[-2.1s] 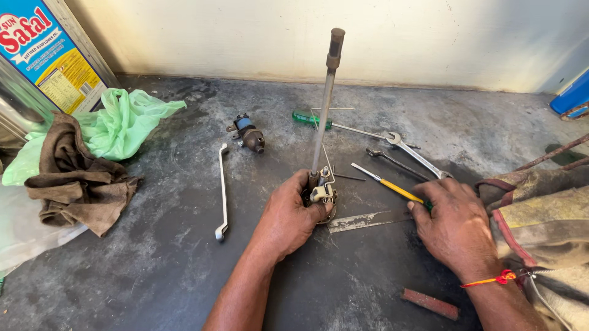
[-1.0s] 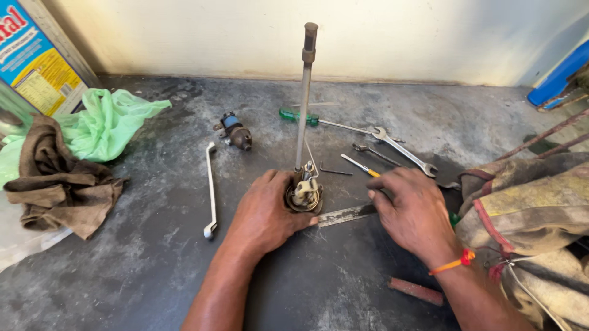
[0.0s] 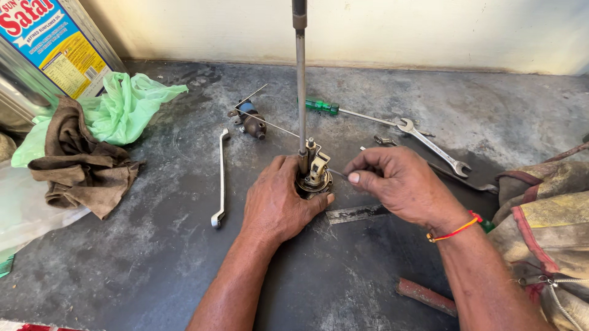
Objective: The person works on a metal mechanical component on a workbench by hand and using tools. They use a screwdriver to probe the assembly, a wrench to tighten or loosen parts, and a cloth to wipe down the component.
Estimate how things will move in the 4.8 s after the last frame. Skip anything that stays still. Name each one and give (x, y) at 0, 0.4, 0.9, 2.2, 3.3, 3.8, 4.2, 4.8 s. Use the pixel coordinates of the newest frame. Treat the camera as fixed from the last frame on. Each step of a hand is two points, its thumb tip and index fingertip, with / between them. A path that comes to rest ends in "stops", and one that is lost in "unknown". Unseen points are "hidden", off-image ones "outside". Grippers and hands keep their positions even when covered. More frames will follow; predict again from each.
small black Allen key: (340, 174) (337, 174) (338, 171) (335, 170) (344, 158) (336, 161) (334, 166) (331, 167)
left hand: (332, 202)/(306, 168) (332, 200)/(305, 169) (333, 200)/(308, 166) (333, 188)/(305, 168) (329, 223)/(307, 156) (336, 212)/(303, 150) stops
right hand: (352, 180)/(350, 178) (349, 177)/(349, 175) (349, 175)/(349, 167) (341, 174)/(352, 171) (357, 162)/(357, 156) (346, 171)/(350, 164) (344, 176)/(346, 168) (341, 178)/(342, 170)

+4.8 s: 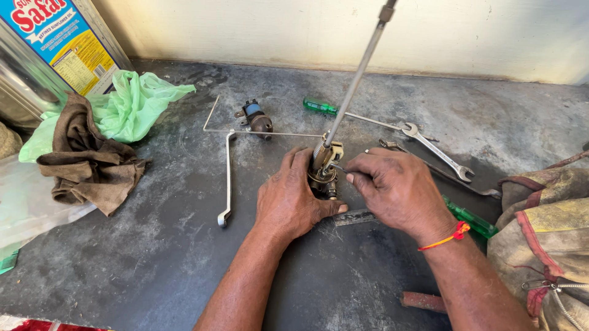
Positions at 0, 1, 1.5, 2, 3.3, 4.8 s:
small black Allen key: (340, 167) (339, 171) (336, 171) (381, 160) (371, 157) (371, 157)
brown cloth rag: (89, 159) (89, 159) (89, 159) (89, 159) (89, 159) (324, 139)
left hand: (346, 216)/(311, 146) (347, 202)/(306, 153) (342, 203)/(305, 153) (347, 206)/(309, 154) (341, 194)/(309, 155) (331, 190)/(311, 155)
right hand: (350, 178)/(350, 171) (344, 180)/(352, 179) (342, 181)/(346, 172) (389, 168)/(392, 158) (65, 240)/(48, 193) (313, 149)/(317, 138)

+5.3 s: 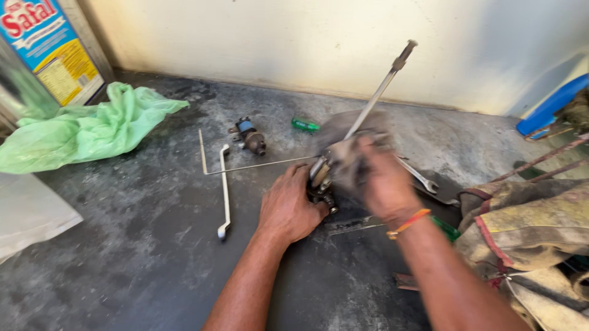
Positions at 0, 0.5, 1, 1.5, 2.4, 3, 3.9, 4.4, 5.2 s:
brown cloth rag: (352, 152) (351, 206) (314, 242) (320, 248) stops
dark offset ring wrench: (429, 195) (429, 195) (429, 195) (429, 195) (387, 159) (389, 177) (381, 162) (381, 181) (364, 141)
left hand: (324, 210)/(311, 169) (313, 197)/(311, 162) (329, 188)/(313, 166) (326, 186)/(314, 165) (325, 190)/(311, 168) stops
right hand: (361, 140)/(348, 141) (348, 229)/(362, 200) (311, 304)/(309, 254) (374, 209)/(373, 200) (361, 152)/(371, 158) (354, 162)/(370, 172) (348, 154)/(364, 165) (342, 160)/(356, 173) (335, 149)/(356, 153)

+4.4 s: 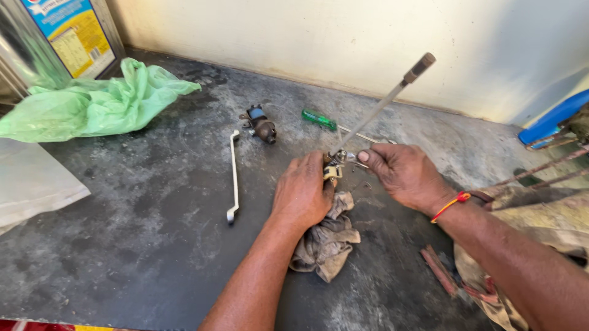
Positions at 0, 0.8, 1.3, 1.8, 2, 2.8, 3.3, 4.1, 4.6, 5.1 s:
dark offset ring wrench: (403, 177) (391, 136) (376, 214) (383, 131) (387, 147) (389, 151) (382, 188) (399, 175) (375, 200) (387, 144)
right hand: (357, 154)/(367, 168) (351, 143)/(370, 149) (351, 161)/(349, 187) (348, 143)/(357, 146) (353, 146)/(364, 153) (353, 146)/(365, 152) (351, 151)/(361, 173) (352, 149)/(360, 158) (350, 152)/(353, 179) (346, 141)/(360, 147)

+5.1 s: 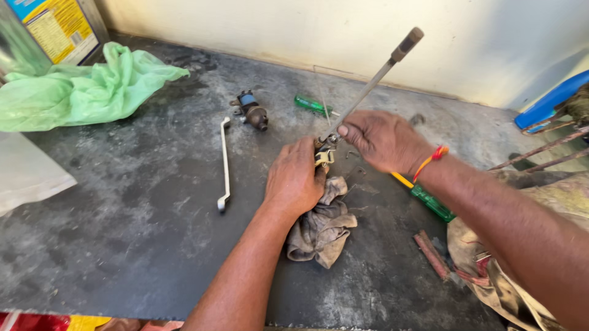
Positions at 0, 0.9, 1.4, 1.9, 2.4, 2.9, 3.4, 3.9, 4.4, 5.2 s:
metal mechanical assembly with long rod: (324, 155) (324, 157) (327, 150) (302, 138) (330, 148) (328, 152) (329, 159) (327, 161) (322, 159) (324, 158)
dark offset ring wrench: (377, 129) (410, 143) (448, 174) stops
left hand: (324, 169)/(314, 146) (328, 178)/(316, 146) (338, 168)/(328, 148) (314, 143)/(303, 125) (338, 151)/(337, 136) (311, 126)/(336, 142) (315, 132)/(335, 145) (314, 133)/(331, 144) (308, 136)/(326, 145) (311, 135)/(328, 141)
right hand: (337, 127)/(352, 134) (390, 116)/(393, 135) (378, 101)/(336, 110) (315, 174)/(327, 130) (373, 120)/(336, 128) (415, 110)/(355, 105) (417, 109)/(355, 106) (414, 114)/(355, 103) (418, 116)/(359, 107) (401, 114)/(347, 107)

